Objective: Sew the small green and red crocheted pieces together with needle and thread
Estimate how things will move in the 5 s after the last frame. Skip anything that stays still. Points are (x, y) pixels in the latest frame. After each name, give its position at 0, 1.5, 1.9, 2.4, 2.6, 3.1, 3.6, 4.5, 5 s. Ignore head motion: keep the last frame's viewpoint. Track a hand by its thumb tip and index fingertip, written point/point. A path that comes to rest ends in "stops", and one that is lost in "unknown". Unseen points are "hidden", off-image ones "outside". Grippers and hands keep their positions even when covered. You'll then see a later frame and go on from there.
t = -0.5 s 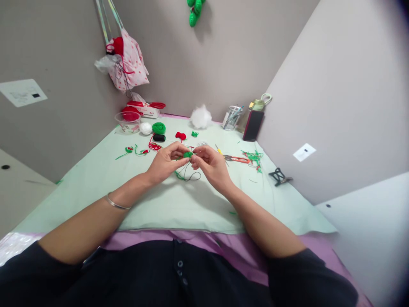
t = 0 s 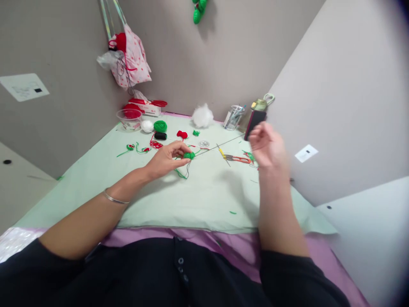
needle with black thread: (252, 133) (207, 141) (220, 139) (196, 155) stops
left hand: (192, 162)/(191, 154) (187, 148)/(189, 141) (189, 152)/(187, 142) (191, 157)/(188, 145) stops
right hand: (264, 122)/(264, 130) (221, 142)/(209, 147) (222, 137)/(219, 132) (197, 157)/(196, 159) (194, 160)/(194, 163) (194, 159)/(193, 162) (195, 158)/(194, 161) (194, 158)/(193, 161) (196, 158)/(191, 158)

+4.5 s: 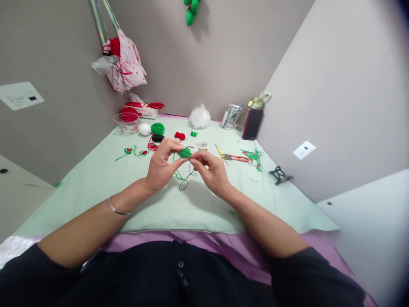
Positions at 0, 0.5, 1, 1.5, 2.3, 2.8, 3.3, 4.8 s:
small green crocheted piece: (185, 153) (185, 152) (187, 155) (186, 151) (186, 151) (186, 152) (186, 152) (192, 159)
left hand: (191, 160)/(184, 151) (190, 159)/(183, 149) (192, 162)/(185, 152) (190, 158)/(185, 148) (190, 156)/(186, 145) (190, 158)/(186, 147) (192, 161)/(183, 150) (195, 166)/(194, 157)
right hand: (191, 160)/(190, 163) (193, 159)/(188, 160) (193, 159)/(192, 163) (193, 159)/(189, 159) (197, 158)/(193, 159) (195, 159)/(192, 161) (193, 160)/(192, 162) (195, 155)/(197, 156)

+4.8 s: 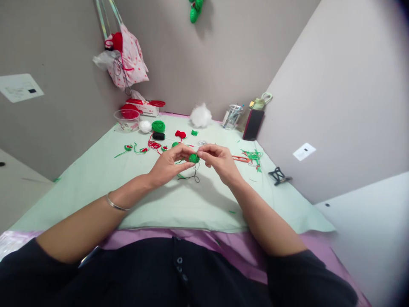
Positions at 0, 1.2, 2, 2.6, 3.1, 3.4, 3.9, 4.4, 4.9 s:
small green crocheted piece: (193, 158) (191, 159) (188, 156) (188, 151) (188, 154) (188, 154) (189, 157) stops
needle with black thread: (197, 153) (246, 142) (219, 136) (202, 148) (195, 154) (195, 154) (195, 156) stops
left hand: (196, 165)/(195, 155) (193, 164)/(196, 156) (189, 161)/(191, 154) (188, 152)/(190, 145) (190, 158)/(192, 150) (189, 159)/(192, 151) (191, 161)/(195, 153) stops
right hand: (197, 153)/(198, 155) (247, 129)/(252, 131) (223, 132)/(220, 138) (207, 147)/(203, 146) (198, 154)/(195, 156) (198, 155)/(195, 157) (196, 157)/(196, 160) (194, 158)/(196, 160) (192, 160)/(199, 161)

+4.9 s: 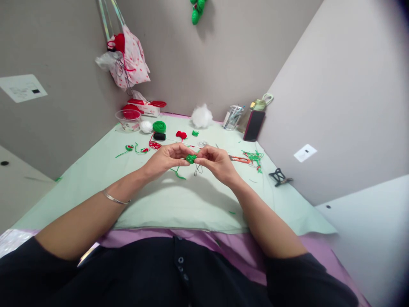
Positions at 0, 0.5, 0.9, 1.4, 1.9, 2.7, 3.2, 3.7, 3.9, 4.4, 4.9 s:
small green crocheted piece: (190, 159) (190, 155) (188, 158) (183, 152) (182, 150) (182, 148) (188, 152) (187, 151) stops
needle with black thread: (195, 159) (197, 156) (192, 158) (257, 135) (261, 134) (239, 131) (194, 157) (193, 159) (191, 160) (198, 156) (195, 154)
left hand: (192, 164)/(194, 155) (193, 160)/(194, 152) (194, 164)/(194, 158) (179, 155)/(178, 151) (182, 147)/(179, 143) (183, 152)/(185, 141) (191, 156)/(190, 148) (189, 153)/(188, 145) (188, 151)/(186, 143) (184, 144)/(184, 140) (185, 146)/(186, 141)
right hand: (193, 160)/(200, 161) (196, 157)/(199, 158) (194, 160)/(192, 161) (269, 118)/(269, 126) (269, 125)/(272, 127) (242, 130)/(243, 126) (193, 157)/(194, 160) (192, 160)/(192, 163) (190, 162)/(190, 165) (200, 154)/(194, 145) (194, 155)/(195, 159)

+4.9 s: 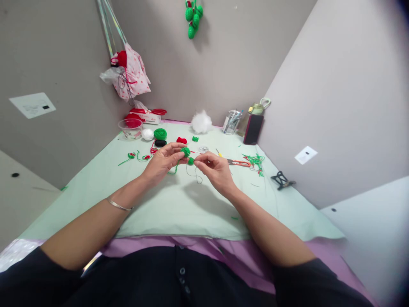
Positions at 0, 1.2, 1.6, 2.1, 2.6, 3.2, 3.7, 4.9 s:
left hand: (185, 153)/(186, 147) (187, 155)/(184, 150) (188, 157)/(185, 152) (189, 157)/(185, 153) (191, 158)/(187, 156) (187, 154)/(186, 151) (190, 157)/(188, 155) (189, 157)/(187, 151)

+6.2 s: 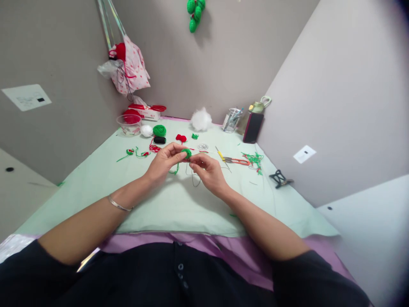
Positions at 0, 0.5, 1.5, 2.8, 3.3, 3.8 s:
needle with black thread: (189, 161) (190, 164) (255, 140) (216, 148) (196, 156) (194, 162)
left hand: (189, 153)/(187, 151) (192, 158)/(189, 154) (192, 163)/(191, 158) (188, 157)/(190, 155) (190, 159)/(189, 156) (194, 168)/(186, 161)
right hand: (190, 164)/(190, 163) (190, 161)/(196, 160) (256, 131)/(260, 134) (218, 139)/(213, 145) (198, 156)/(199, 158) (195, 163)/(195, 167)

